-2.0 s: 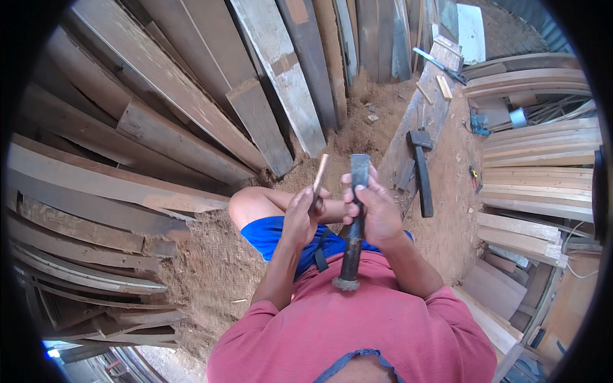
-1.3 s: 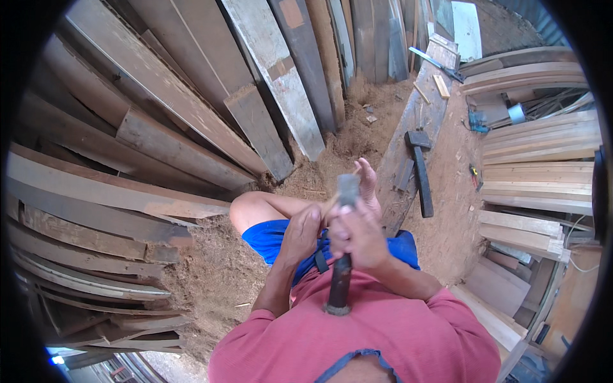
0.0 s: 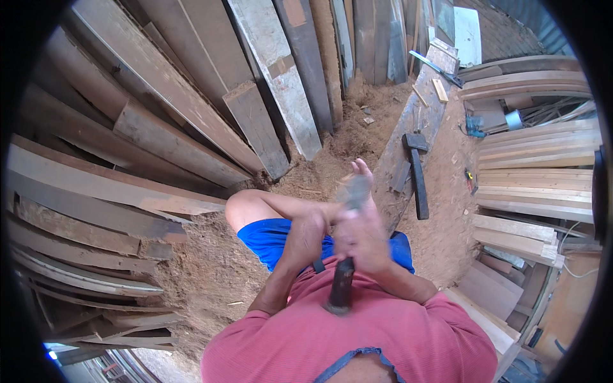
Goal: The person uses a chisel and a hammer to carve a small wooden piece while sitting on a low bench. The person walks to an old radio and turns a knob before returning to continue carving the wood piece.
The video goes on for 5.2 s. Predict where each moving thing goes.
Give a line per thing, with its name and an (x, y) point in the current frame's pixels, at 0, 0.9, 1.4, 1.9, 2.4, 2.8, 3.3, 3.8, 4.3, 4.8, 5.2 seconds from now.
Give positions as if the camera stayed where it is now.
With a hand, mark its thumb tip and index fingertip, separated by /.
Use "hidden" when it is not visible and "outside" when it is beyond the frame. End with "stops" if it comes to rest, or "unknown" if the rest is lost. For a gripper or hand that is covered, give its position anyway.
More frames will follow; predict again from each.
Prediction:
chisel with dark handle: (348, 247) (331, 250) (334, 248) (327, 244) (322, 241) (368, 241) (325, 239) (388, 212) (383, 218) (378, 246) (392, 258)
small wooden peg: (334, 198) (324, 173) (325, 172) (311, 166) (309, 156) (328, 220) (316, 161) (324, 217) (363, 223) (329, 232) (370, 266)
left hand: (330, 228)/(325, 237) (310, 186)/(321, 198) (312, 188)/(325, 199) (302, 179)/(318, 180) (302, 166)/(313, 172) (324, 231)/(323, 228) (304, 173)/(319, 173) (315, 219)/(324, 236) (347, 193)/(349, 191) (357, 208)/(349, 199) (368, 223)/(361, 214)
right hand: (355, 213)/(347, 217) (323, 214)/(314, 221) (327, 215)/(318, 223) (320, 214)/(311, 220) (314, 209)/(308, 216) (365, 218)/(359, 226) (319, 206)/(312, 215) (388, 182)/(381, 184) (376, 195)/(373, 197) (369, 230)/(365, 228) (390, 240)/(385, 239)

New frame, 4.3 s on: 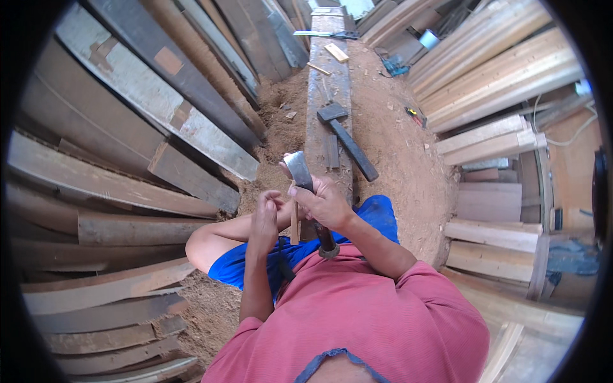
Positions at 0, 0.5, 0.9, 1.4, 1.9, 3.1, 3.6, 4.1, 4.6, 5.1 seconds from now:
chisel with dark handle: (312, 206) (321, 234) (341, 238) (357, 204) (360, 220) (357, 195) (307, 238) (376, 220) (317, 237) (355, 208)
small wooden peg: (295, 220) (281, 241) (321, 256) (329, 223) hidden (333, 182) (321, 204) (309, 226) (314, 215) (319, 203)
left hand: (272, 200)/(277, 195) (303, 203)/(294, 199) (322, 210)/(313, 205) (332, 218)/(323, 212) (333, 210)/(321, 208) (327, 182)/(337, 194) (291, 166)/(301, 174) (301, 229)/(307, 246) (299, 182)/(311, 187) (311, 208)/(316, 216)
right hand: (293, 189)/(292, 192) (299, 225)/(298, 224) (324, 225)/(323, 225) (346, 190)/(350, 190) (357, 217)/(357, 217) (355, 169)/(346, 166) (302, 204)/(294, 206) (384, 188)/(373, 193) (310, 206)/(303, 214) (343, 185)/(342, 185)

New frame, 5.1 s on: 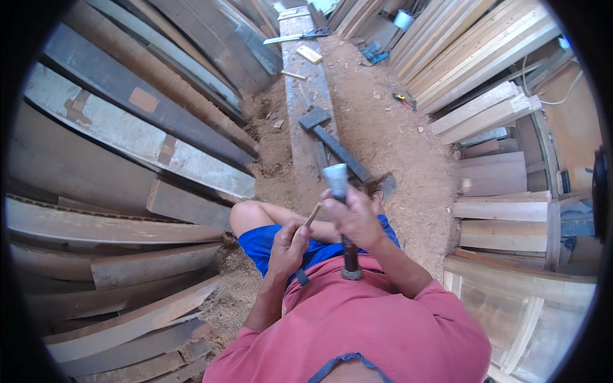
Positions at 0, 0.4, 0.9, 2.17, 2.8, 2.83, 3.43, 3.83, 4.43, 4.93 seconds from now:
chisel with dark handle: (344, 223) (344, 205) (304, 257) (304, 259) (358, 237) (353, 235) (305, 259) (344, 247) (334, 248) (333, 210)
small wooden peg: (310, 220) (317, 211) (294, 173) (299, 171) (298, 225) (297, 218) (294, 172) (294, 225) (300, 218) (306, 212)
left hand: (303, 228)/(310, 233) (306, 214)/(319, 227) (283, 183)/(294, 191) (281, 187)/(294, 195) (288, 231)/(303, 245) (286, 220)/(302, 234) (276, 185)/(293, 202) (285, 230)/(297, 248) (301, 236)/(301, 245) (292, 214)/(314, 228)
right hand: (328, 202)/(328, 201) (329, 184)/(326, 183) (294, 222)/(288, 227) (295, 217)/(288, 223) (359, 196)/(352, 199) (348, 195)/(341, 197) (293, 221)/(288, 226) (342, 211)/(334, 217) (332, 221)/(327, 227) (315, 183)/(313, 190)

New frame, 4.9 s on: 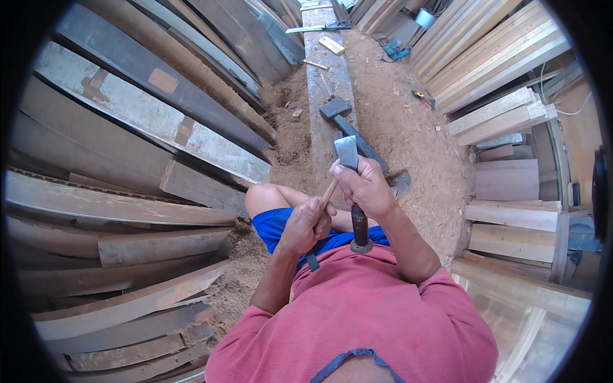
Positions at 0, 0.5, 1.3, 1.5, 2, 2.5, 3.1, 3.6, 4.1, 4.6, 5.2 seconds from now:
chisel with dark handle: (354, 195) (314, 243) (325, 231) (318, 243) (372, 229) (315, 240) (376, 220) (348, 198) (323, 246) (330, 235) (328, 245)
small wooden peg: (327, 196) (308, 157) (304, 164) (310, 163) (318, 233) (312, 159) (314, 217) (322, 181) (317, 157) (310, 161) (313, 168)
left hand: (312, 197)/(332, 214) (292, 167)/(307, 178) (292, 179)/(305, 191) (294, 183)/(300, 180) (312, 234)/(313, 243) (293, 167)/(305, 178) (305, 223)/(314, 237) (308, 189)/(326, 201) (303, 178)/(310, 183) (295, 176)/(307, 187) (307, 200)/(311, 198)
right hand: (338, 167)/(336, 174) (305, 201)/(299, 206) (319, 189)/(313, 194) (306, 204)/(301, 211) (373, 186)/(365, 192) (304, 199)/(299, 207) (378, 183)/(367, 185) (340, 162)/(335, 163) (314, 204)/(308, 209) (323, 189)/(316, 193) (322, 204)/(314, 212)

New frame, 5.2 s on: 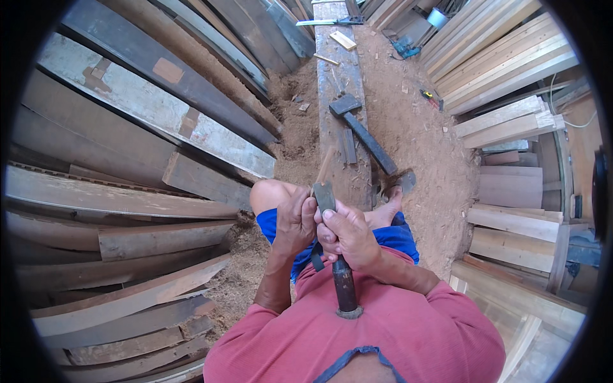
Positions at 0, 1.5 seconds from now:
chisel with dark handle: (337, 250) (367, 204)
small wooden peg: (324, 169) (338, 198)
left hand: (317, 202)/(320, 199) (332, 204)/(339, 212)
right hand: (332, 208)/(324, 215) (351, 177)/(349, 178)

